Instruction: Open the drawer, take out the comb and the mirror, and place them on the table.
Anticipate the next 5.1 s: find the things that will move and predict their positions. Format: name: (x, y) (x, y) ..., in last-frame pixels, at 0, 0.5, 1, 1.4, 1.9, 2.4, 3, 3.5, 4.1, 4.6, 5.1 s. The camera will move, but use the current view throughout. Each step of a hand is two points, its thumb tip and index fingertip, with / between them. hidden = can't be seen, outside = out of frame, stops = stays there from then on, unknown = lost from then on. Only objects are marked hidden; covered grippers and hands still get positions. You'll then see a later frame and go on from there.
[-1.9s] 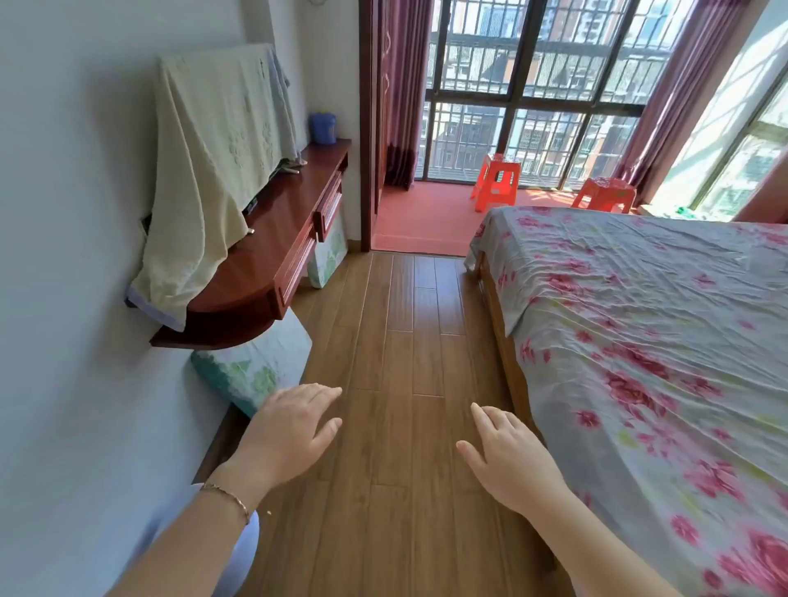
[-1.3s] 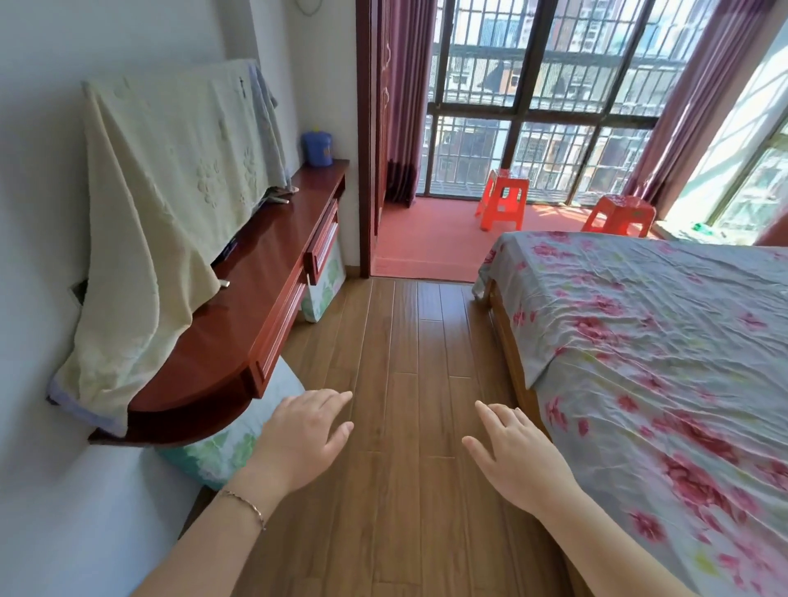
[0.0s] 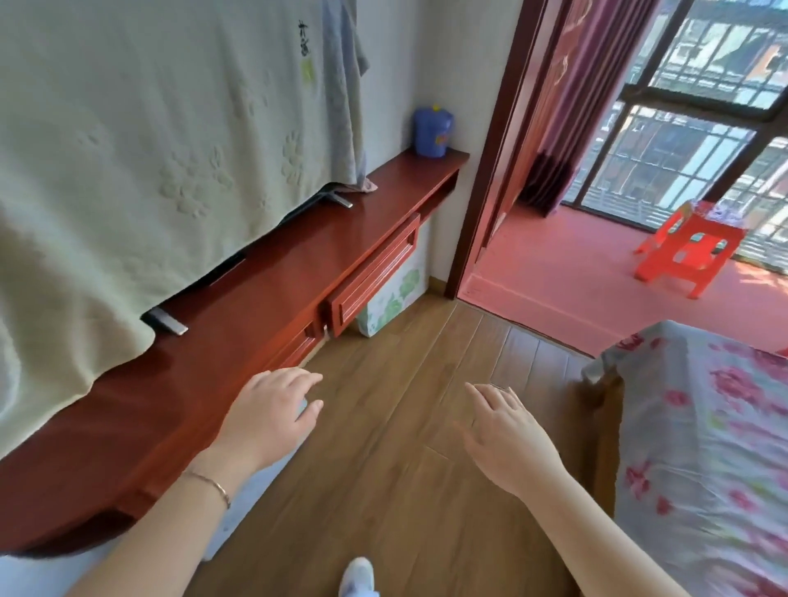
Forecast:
red-fronted wooden drawer: (289, 353) (289, 353) (289, 353) (289, 353) (245, 425) (265, 419) (298, 441) (307, 437) stops
left hand: (321, 398)/(323, 376) (259, 334)/(251, 322) (218, 372)/(202, 361) (224, 395)/(227, 394) (207, 468)/(223, 459) (221, 488)/(239, 475) (279, 534)/(293, 524) (339, 438)/(357, 445) (274, 405)/(278, 418) (295, 414)/(287, 435) (286, 433)/(271, 439)
right hand: (455, 412)/(464, 371) (349, 304)/(343, 280) (283, 311)/(266, 292) (285, 346)/(283, 352) (298, 369)/(292, 367) (314, 382)/(312, 372) (360, 407)/(350, 403) (370, 421)/(357, 429) (302, 361)/(294, 369) (298, 382)/(304, 362) (306, 379)/(306, 374)

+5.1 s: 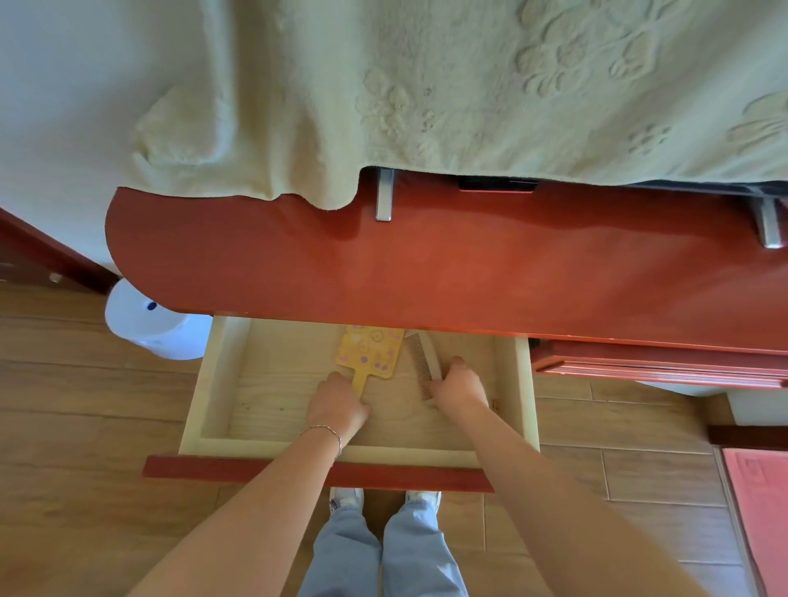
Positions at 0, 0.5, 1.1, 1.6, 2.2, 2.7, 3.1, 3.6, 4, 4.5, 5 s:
red-fronted wooden drawer: (376, 425) (376, 425) (376, 425) (376, 425) (376, 425) (376, 425) (376, 425) (371, 423) (372, 406) (374, 358) (380, 340)
yellow hand mirror: (368, 353) (379, 361) (441, 298) (436, 224) (427, 233) stops
cream comb: (425, 362) (437, 387) (520, 329) (503, 247) (494, 258) stops
left hand: (359, 405)/(346, 393) (367, 417)/(372, 417) (396, 378)/(410, 369) (441, 283)/(442, 275) (436, 288)/(418, 256) (436, 284)/(418, 264) (438, 302)/(426, 266) (362, 511)/(369, 394) (341, 480)/(357, 369) (344, 374)/(352, 306) (326, 318)/(357, 300)
right hand: (433, 381)/(441, 373) (449, 393)/(447, 387) (534, 345)/(521, 340) (514, 268)/(510, 265) (512, 274)/(507, 231) (507, 276)/(508, 239) (456, 331)/(459, 286) (393, 499)/(388, 394) (411, 484)/(411, 376) (422, 384)/(421, 312) (431, 327)/(414, 297)

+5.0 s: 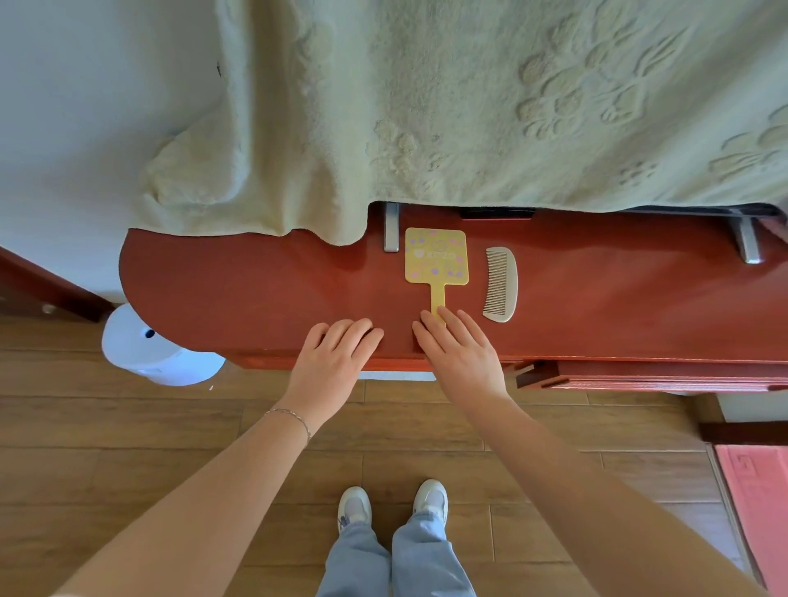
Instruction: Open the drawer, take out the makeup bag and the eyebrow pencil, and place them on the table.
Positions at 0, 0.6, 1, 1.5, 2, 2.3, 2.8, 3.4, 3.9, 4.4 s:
red-fronted wooden drawer: (388, 363) (335, 362) stops
red-fronted wooden drawer: (659, 378) (659, 378) (659, 378) (659, 378) (659, 378) (659, 378) (659, 378) (659, 378) (675, 384) (684, 437)
left hand: (341, 350)/(371, 330) (520, 409)/(526, 381) (692, 457)/(661, 431) (734, 436)/(712, 402) (707, 351)/(699, 326) (694, 339)/(674, 315) (709, 412)/(677, 384) (578, 408)/(571, 407) (569, 393)/(587, 389) (601, 474)/(611, 464)
right hand: (442, 352)/(424, 324) (586, 458)/(602, 409) (784, 578)/outside outside outside outside/(776, 338) outside/(747, 376) (704, 405)/(684, 398) (687, 414)/(688, 399) (711, 487)/(727, 479)

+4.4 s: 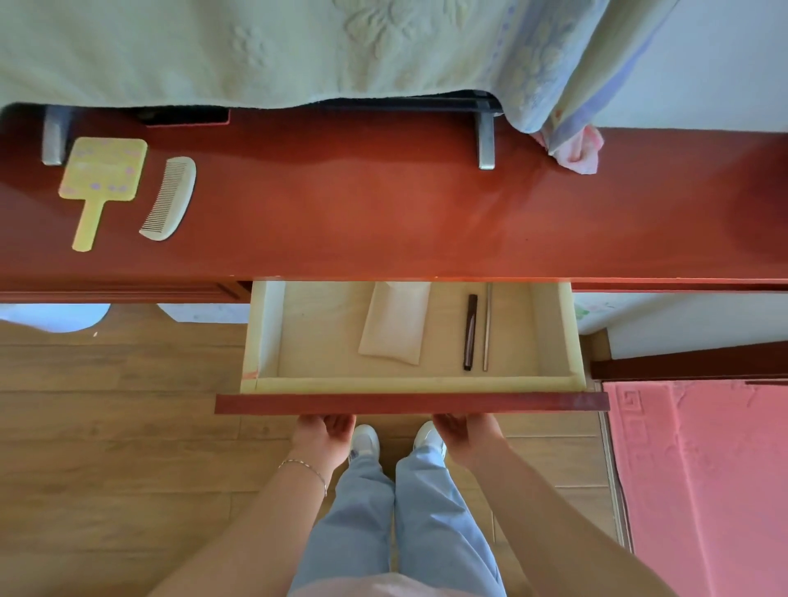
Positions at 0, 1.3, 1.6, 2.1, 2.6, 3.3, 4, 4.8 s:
beige makeup pouch: (395, 322) (400, 326) (396, 329) (388, 336) (315, 268) (252, 190) (249, 185) (249, 185)
left hand: (331, 402)/(341, 391) (368, 312)/(366, 306) (369, 319)/(378, 321) (360, 332)/(355, 343) (273, 278)/(286, 279) (219, 212)/(230, 189) (369, 291)/(381, 278) (476, 333)/(455, 327)
right hand: (448, 413)/(455, 404) (433, 331)/(428, 334) (425, 331)/(425, 329) (418, 344)/(415, 343) (355, 273)/(348, 277) (292, 211)/(281, 200) (396, 282)/(392, 267) (490, 331)/(495, 334)

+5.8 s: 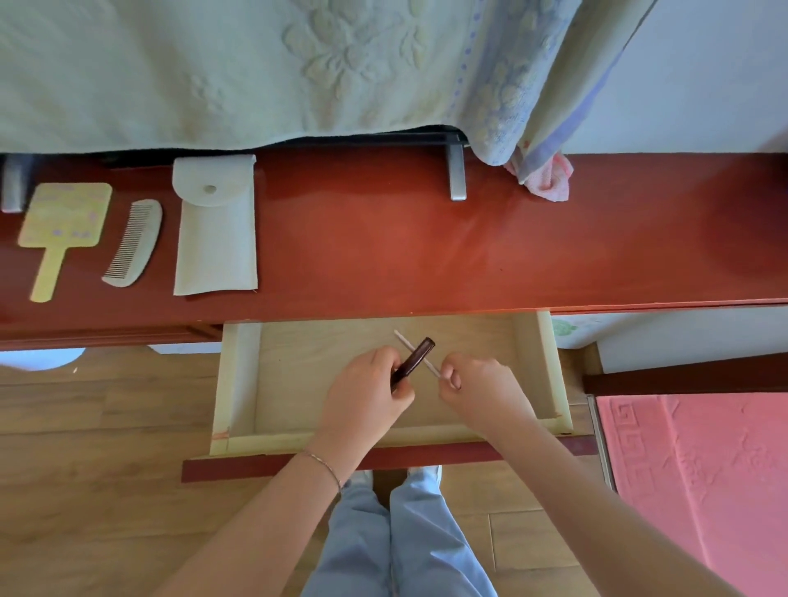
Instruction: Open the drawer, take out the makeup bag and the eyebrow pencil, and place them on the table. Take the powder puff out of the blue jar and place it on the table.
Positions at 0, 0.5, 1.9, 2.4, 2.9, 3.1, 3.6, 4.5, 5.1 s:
red-fronted wooden drawer: (392, 406) (392, 406) (392, 406) (389, 400) (389, 388) (389, 364) (388, 333) (467, 334) (467, 334)
dark brown makeup pencil: (412, 362) (343, 262) (333, 226) stops
thin silver eyebrow pencil: (419, 354) (395, 242) (341, 198) stops
left hand: (402, 376)/(397, 368) (322, 288)/(320, 273) (332, 274)/(336, 253) (359, 464)/(351, 378) (346, 449)/(344, 353) (343, 405)/(347, 326) (333, 334)/(355, 309) (454, 324)/(461, 294) (716, 410)/(714, 385)
right hand: (449, 376)/(444, 377) (423, 268)/(424, 265) (384, 239)/(379, 210) (387, 460)/(387, 368) (407, 452)/(399, 350) (408, 409)/(405, 314) (407, 346)/(404, 294) (535, 371)/(540, 328) (763, 501)/outside

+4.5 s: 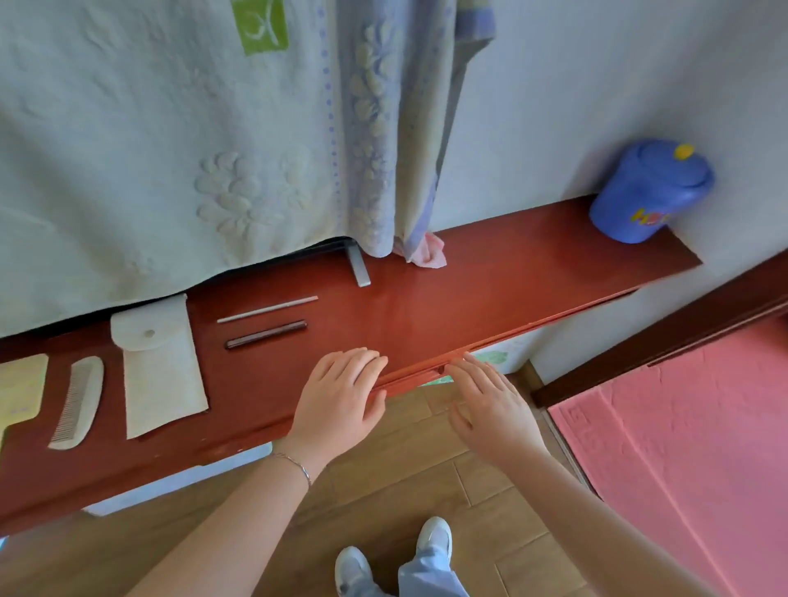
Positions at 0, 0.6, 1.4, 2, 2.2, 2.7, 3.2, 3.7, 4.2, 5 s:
blue jar lid with yellow knob: (675, 163) (675, 163) (675, 163) (675, 163) (675, 163) (685, 163) (670, 128) (637, 145) (629, 149) (652, 139)
round white powder puff: hidden hidden hidden hidden hidden hidden (678, 172) (631, 187) (633, 183) (715, 140)
left hand: (381, 387)/(381, 361) (575, 392)/(573, 374) (631, 264)/(625, 253) (642, 174)/(634, 164) (658, 166)/(644, 158) (690, 149)/(682, 157) (670, 114)/(670, 113) (640, 130)/(634, 132) (632, 135)/(628, 136) (656, 124)/(651, 125)
right hand: (456, 404)/(449, 369) (643, 449)/(650, 403) (695, 295)/(699, 263) (691, 191)/(712, 161) (680, 187)/(706, 154) (679, 186)/(707, 154) (683, 184)/(709, 151) (638, 188)/(633, 193) (635, 184)/(639, 167) (702, 139)/(713, 116)

